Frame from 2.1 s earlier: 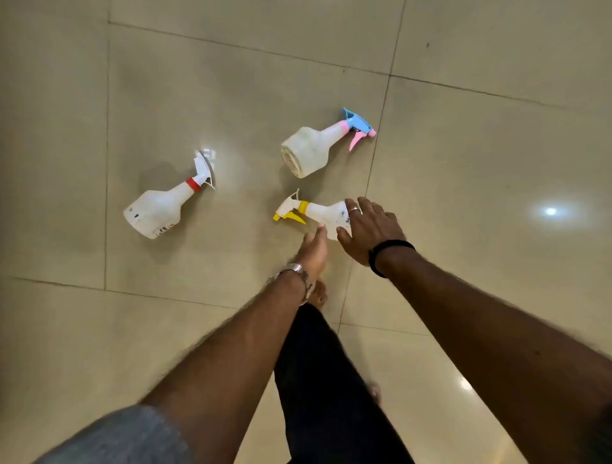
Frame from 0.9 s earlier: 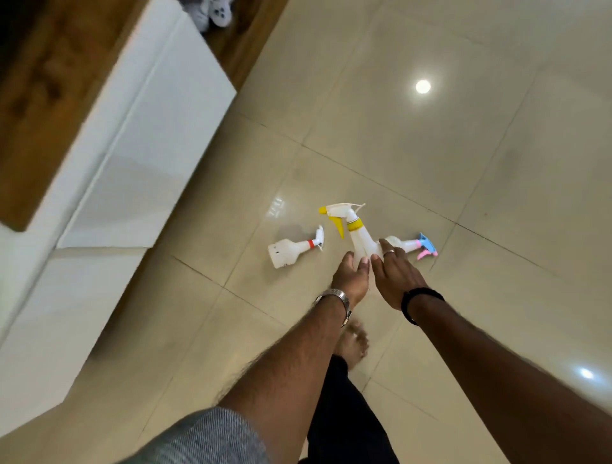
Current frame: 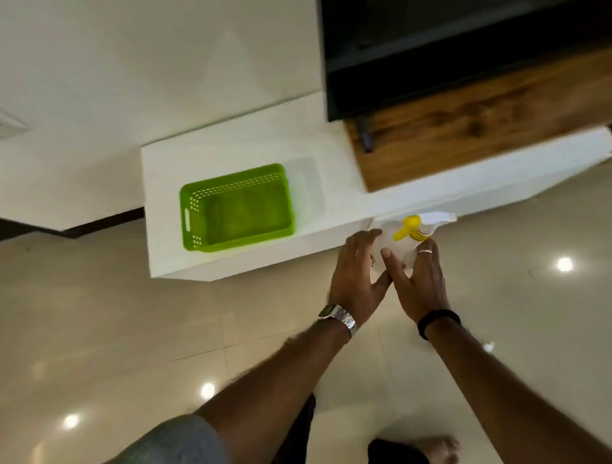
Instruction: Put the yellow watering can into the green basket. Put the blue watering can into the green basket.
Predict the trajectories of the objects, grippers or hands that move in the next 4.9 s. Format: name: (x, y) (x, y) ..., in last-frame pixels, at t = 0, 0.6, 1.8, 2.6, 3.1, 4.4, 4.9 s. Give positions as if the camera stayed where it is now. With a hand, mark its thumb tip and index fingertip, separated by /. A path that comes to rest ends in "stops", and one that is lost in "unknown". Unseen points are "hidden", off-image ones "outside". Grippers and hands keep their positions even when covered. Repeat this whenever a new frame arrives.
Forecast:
spray bottle with yellow trigger: (404, 241) (210, 197) (200, 203) stops
spray bottle with blue and pink head: (554, 430) (554, 430) (554, 430) (554, 430) (554, 430) (580, 439) outside
left hand: (386, 259)/(372, 227) (212, 245)/(183, 218) (225, 289)/(212, 282) (551, 402)/(532, 376) outside (576, 430)/(569, 419) outside
right hand: (380, 243)/(394, 234) (199, 203)/(215, 191) (245, 272)/(251, 252) outside outside (592, 437)/(570, 435) outside

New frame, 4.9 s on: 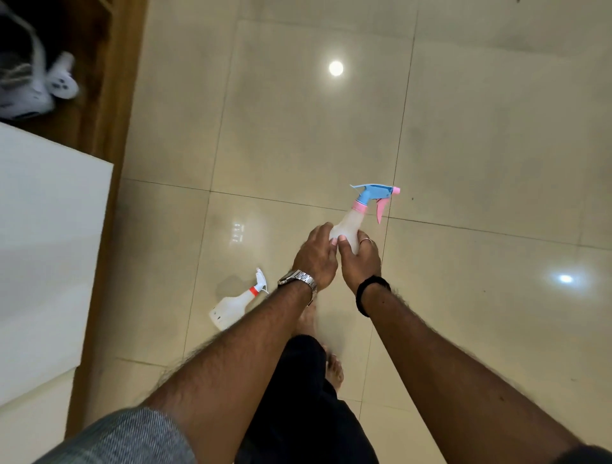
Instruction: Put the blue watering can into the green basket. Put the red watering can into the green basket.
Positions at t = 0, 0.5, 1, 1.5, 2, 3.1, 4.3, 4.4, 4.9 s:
spray bottle with blue and pink head: (351, 225) (256, 258) (35, 415) outside outside outside stops
left hand: (333, 239)/(331, 224) (225, 295)/(218, 267) outside/(17, 443) outside outside outside (194, 321)/(196, 310) (200, 318)/(201, 307) (224, 295)/(225, 297)
right hand: (342, 236)/(343, 233) (234, 283)/(259, 258) (12, 450)/(48, 404) outside outside outside (233, 328)/(256, 319) (232, 324)/(253, 318) (225, 301)/(231, 310)

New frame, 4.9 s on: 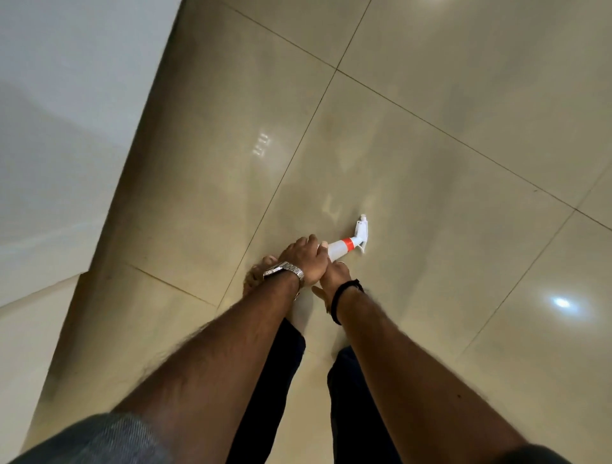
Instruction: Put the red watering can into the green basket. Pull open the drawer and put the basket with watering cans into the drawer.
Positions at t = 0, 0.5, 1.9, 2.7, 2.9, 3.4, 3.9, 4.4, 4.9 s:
spray bottle with red collar: (327, 254) (338, 214) hidden outside outside outside stops
white drawer: (29, 364) (29, 364) (29, 364) (29, 364) (29, 364) (29, 364) outside outside outside
left hand: (322, 243)/(313, 242) (316, 234)/(307, 213) unknown
right hand: (318, 251)/(316, 263) (331, 226)/(328, 225) unknown

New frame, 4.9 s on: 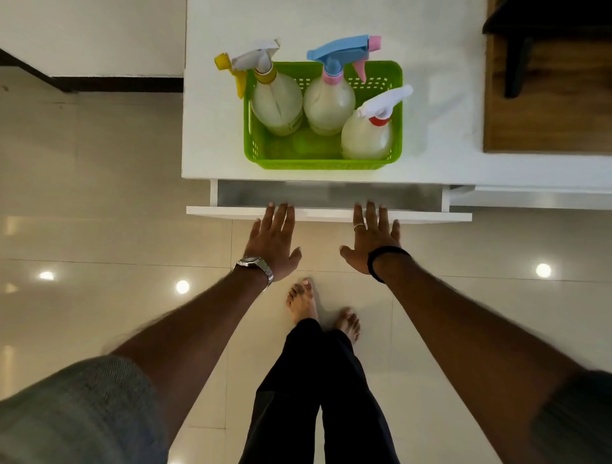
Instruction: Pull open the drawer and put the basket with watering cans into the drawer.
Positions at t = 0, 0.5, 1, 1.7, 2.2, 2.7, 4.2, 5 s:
spray bottle with yellow trigger: (274, 94) (274, 94) (274, 94) (274, 94) (274, 94) (274, 94) (256, 248) (260, 260)
spray bottle with blue and pink head: (330, 96) (330, 96) (330, 96) (330, 96) (330, 96) (330, 96) (295, 248) (296, 262)
spray bottle with red collar: (370, 131) (370, 131) (370, 131) (370, 131) (370, 131) (370, 131) (323, 273) (319, 286)
green plastic basket: (322, 116) (322, 116) (322, 116) (322, 116) (322, 116) (322, 116) (292, 260) (292, 272)
white drawer: (329, 201) (330, 226) (326, 241) (326, 258) stops
left hand: (298, 249)/(289, 206) (298, 300)/(289, 254) (298, 335)/(288, 288) (296, 370)/(288, 323) (269, 283)/(263, 261) (239, 123)/(248, 127) (242, 254)/(255, 257) (241, 264)/(249, 271)
right hand: (343, 246)/(359, 205) (344, 304)/(358, 256) (345, 330)/(356, 289) (341, 366)/(356, 323) (354, 293)/(374, 269) (406, 123)/(405, 116) (340, 271)/(342, 259) (335, 285)/(335, 274)

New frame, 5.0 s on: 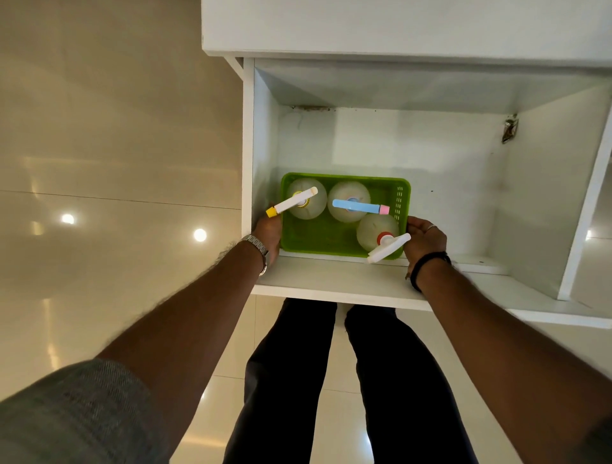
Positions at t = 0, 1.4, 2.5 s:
spray bottle with yellow trigger: (304, 199) (310, 188) hidden
spray bottle with blue and pink head: (351, 203) (362, 191) hidden
spray bottle with red collar: (380, 235) (393, 226) hidden
green plastic basket: (344, 216) (353, 207) hidden
white drawer: (416, 191) (423, 180) (439, 77)
left hand: (278, 203)/(286, 214) (270, 247)/(302, 241) (246, 6)/(306, 77)
right hand: (403, 234)/(402, 221) (504, 263)/(458, 276) (575, 18)/(499, 88)

